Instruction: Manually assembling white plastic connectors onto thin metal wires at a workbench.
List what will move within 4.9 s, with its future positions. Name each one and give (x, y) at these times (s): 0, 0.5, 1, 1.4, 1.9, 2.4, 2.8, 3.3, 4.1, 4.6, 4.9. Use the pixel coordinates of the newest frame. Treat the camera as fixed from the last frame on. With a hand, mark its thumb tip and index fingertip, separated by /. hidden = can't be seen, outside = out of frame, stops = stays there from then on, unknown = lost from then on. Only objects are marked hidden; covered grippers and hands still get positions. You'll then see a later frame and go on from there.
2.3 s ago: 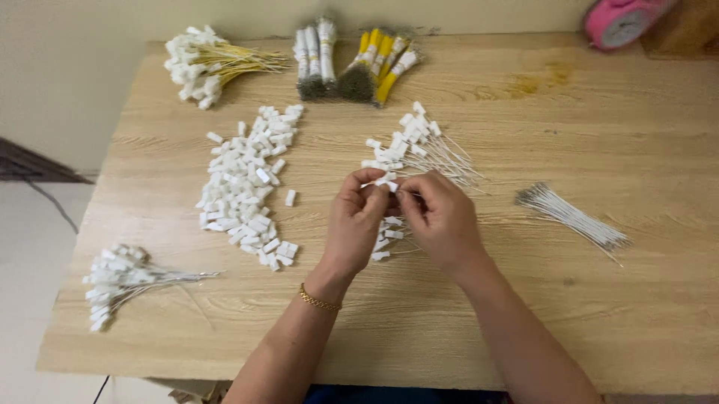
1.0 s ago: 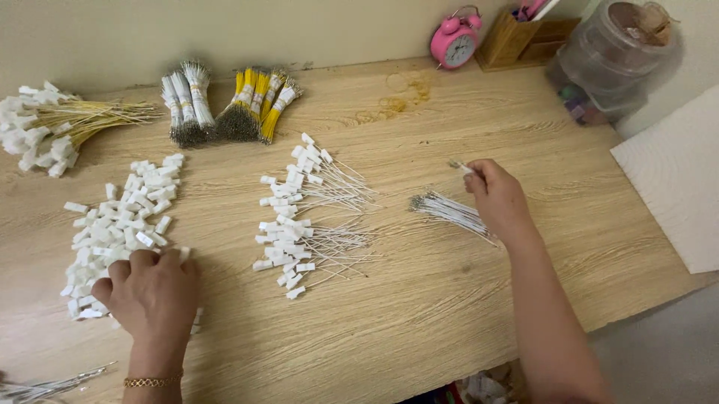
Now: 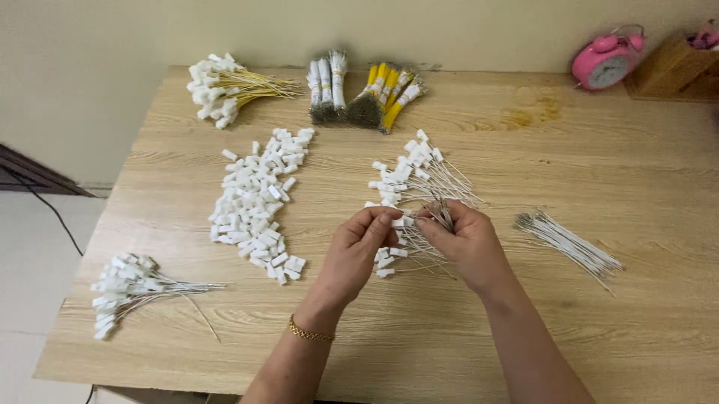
small bunch of white wires: (442, 215) (432, 219) (430, 220) (429, 217) (425, 213) (504, 187) (491, 206) (475, 218) (425, 229) (426, 219) (426, 214)
white plastic connector: hidden hidden hidden hidden hidden hidden hidden (303, 204) (383, 209) (394, 211) (394, 214)
left hand: (387, 218)/(401, 220) (376, 213)/(390, 204) (385, 220)/(395, 209) (390, 219)/(401, 210) (389, 215)/(399, 205) (399, 207)/(401, 199) (316, 265)/(300, 233) (321, 226)/(312, 203) (382, 212)/(387, 197) (379, 209)/(385, 199) (381, 212)/(386, 204)
right hand: (422, 223)/(418, 217) (412, 223)/(414, 226) (415, 228)/(420, 223) (412, 225)/(416, 221) (409, 219)/(414, 220) (493, 181)/(479, 186) (474, 205)/(473, 209) (451, 219)/(451, 217) (410, 234)/(407, 230) (412, 225)/(417, 222) (409, 222)/(416, 226)

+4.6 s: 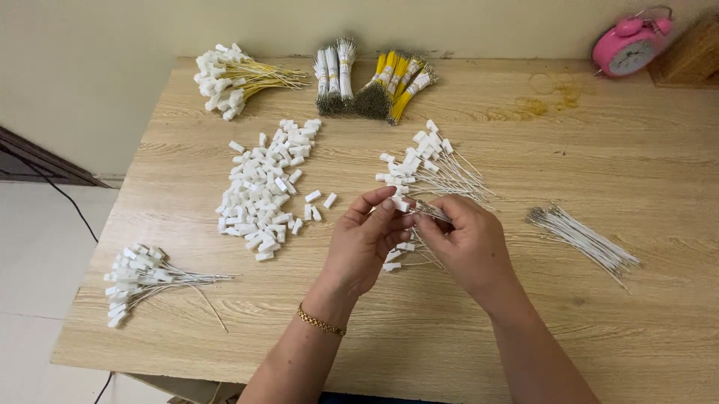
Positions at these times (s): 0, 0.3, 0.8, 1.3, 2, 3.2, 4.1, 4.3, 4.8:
small bunch of white wires: (434, 213) (434, 208) (426, 208) (505, 173) (446, 212) (479, 202) (552, 206) (547, 203) (501, 201)
single thin white wire: hidden hidden hidden hidden hidden (490, 295) (493, 289) (494, 286) (475, 268)
left hand: (386, 202)/(392, 192) (388, 205)/(393, 197) (395, 207)/(397, 200) (364, 192)/(350, 173) (400, 202)/(406, 204) (383, 189)/(384, 188) (477, 265)/(473, 272) (473, 260)/(474, 266) (447, 244)/(450, 250)
right hand: (420, 219)/(425, 216) (417, 216)/(424, 220) (417, 209)/(415, 209) (492, 175)/(491, 178) (429, 218)/(430, 218) (465, 200)/(454, 210) (575, 187)/(550, 184) (571, 182)/(546, 182) (484, 199)/(467, 202)

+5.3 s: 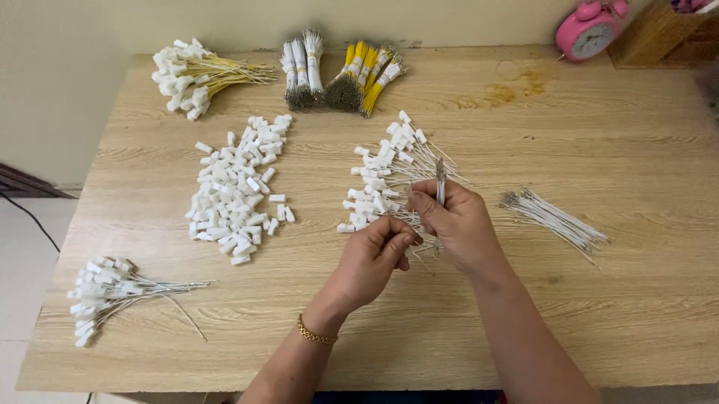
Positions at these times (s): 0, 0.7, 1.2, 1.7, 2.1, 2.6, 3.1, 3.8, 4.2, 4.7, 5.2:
small bunch of white wires: (440, 191) (406, 221) (392, 226) (389, 226) (387, 216) (395, 208) (356, 284) (409, 220) (418, 211) (404, 223) (398, 226)
single thin white wire: (419, 257) (383, 302) (383, 302) (383, 302) (383, 302) (383, 302) hidden hidden hidden hidden hidden
white plastic connector: hidden hidden (348, 220) (359, 225) (360, 221) (371, 213) hidden hidden hidden hidden hidden
white plastic connector: hidden hidden hidden hidden hidden hidden hidden hidden (331, 214) (362, 223) (360, 222)
left hand: (408, 237)/(411, 241) (323, 262)/(324, 248) (332, 217)/(338, 201) (343, 218)/(351, 207) (346, 217)/(352, 205) (358, 211)/(362, 202) (325, 190)/(327, 180) (309, 226)/(307, 219) (329, 221)/(326, 207) (354, 228)/(360, 218) (352, 225)/(358, 212)
right hand: (417, 195)/(411, 192) (390, 225)/(384, 228) (372, 232)/(373, 226) (372, 232)/(380, 221) (373, 226)/(378, 224) (384, 215)/(387, 215) (348, 300)/(356, 274) (397, 227)/(388, 226) (404, 221)/(397, 220) (388, 228)/(393, 228) (384, 235)/(390, 230)

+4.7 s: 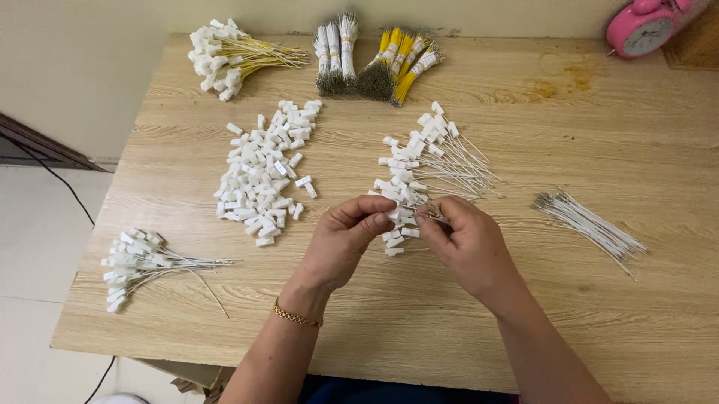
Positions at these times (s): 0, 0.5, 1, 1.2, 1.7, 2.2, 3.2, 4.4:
small bunch of white wires: (436, 217) (430, 219) (427, 222) (426, 218) (423, 214) (491, 177) (441, 216) (435, 215)
left hand: (383, 218)/(390, 208) (382, 215)/(388, 202) (392, 224)/(397, 210) (385, 218)/(390, 203) (399, 215)/(405, 209) (334, 193)/(314, 179) (402, 216)/(405, 213) (393, 212)/(392, 201)
right hand: (419, 220)/(423, 221) (415, 228)/(420, 223) (409, 227)/(418, 227) (413, 224)/(418, 218) (413, 221)/(420, 214) (479, 178)/(471, 171) (422, 220)/(420, 218) (417, 221)/(419, 214)

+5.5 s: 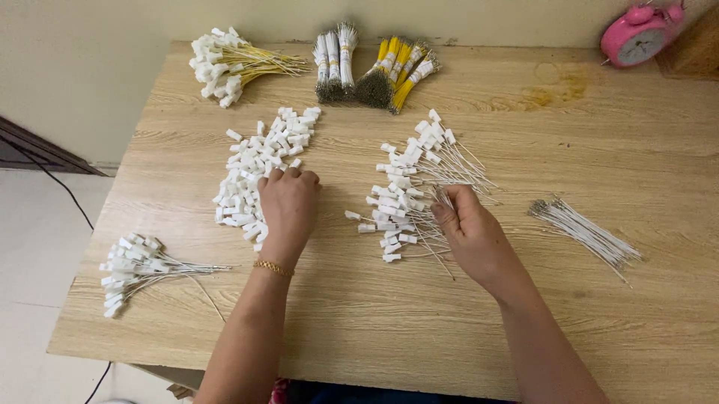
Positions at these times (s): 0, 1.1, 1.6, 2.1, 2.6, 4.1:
small bunch of white wires: (444, 201) (436, 215) (433, 216) (436, 212) (421, 210) (429, 216)
left hand: (313, 184)/(311, 186) (387, 205)/(391, 198) (380, 203)/(380, 197) (386, 208)/(385, 196) (393, 211)/(393, 207) (402, 219)/(406, 221)
right hand: (436, 204)/(436, 208) (417, 221)/(415, 217) (416, 222)/(419, 216) (420, 219)/(425, 221) (414, 221)/(418, 212) (417, 223)/(413, 229)

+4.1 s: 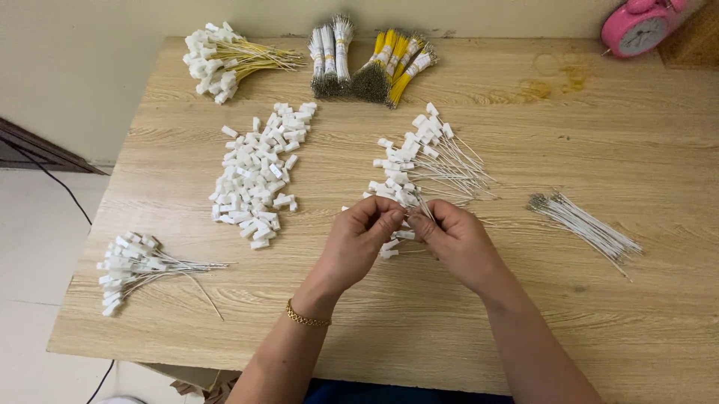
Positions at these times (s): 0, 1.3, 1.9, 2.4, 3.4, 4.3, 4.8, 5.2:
small bunch of white wires: (425, 211) (429, 220) (423, 214) (424, 212) (434, 196) (417, 208) (416, 209) (424, 201)
white plastic connector: (403, 218) (391, 206) (396, 209) (400, 209) hidden hidden hidden hidden
white plastic connector: hidden hidden hidden hidden (342, 186) (393, 202) (399, 204) hidden
left hand: (398, 215)/(402, 217) (375, 203)/(379, 197) (389, 212)/(389, 204) (390, 208)/(386, 202) (345, 191)/(345, 176) (380, 199)/(382, 194) (391, 205)/(390, 201) (366, 206)/(354, 194)
right hand: (413, 219)/(409, 225) (410, 228)/(415, 228) (412, 223)/(413, 213) (411, 219)/(413, 215) (426, 206)/(419, 196) (407, 218)/(406, 209) (411, 215)/(415, 207) (418, 206)/(413, 201)

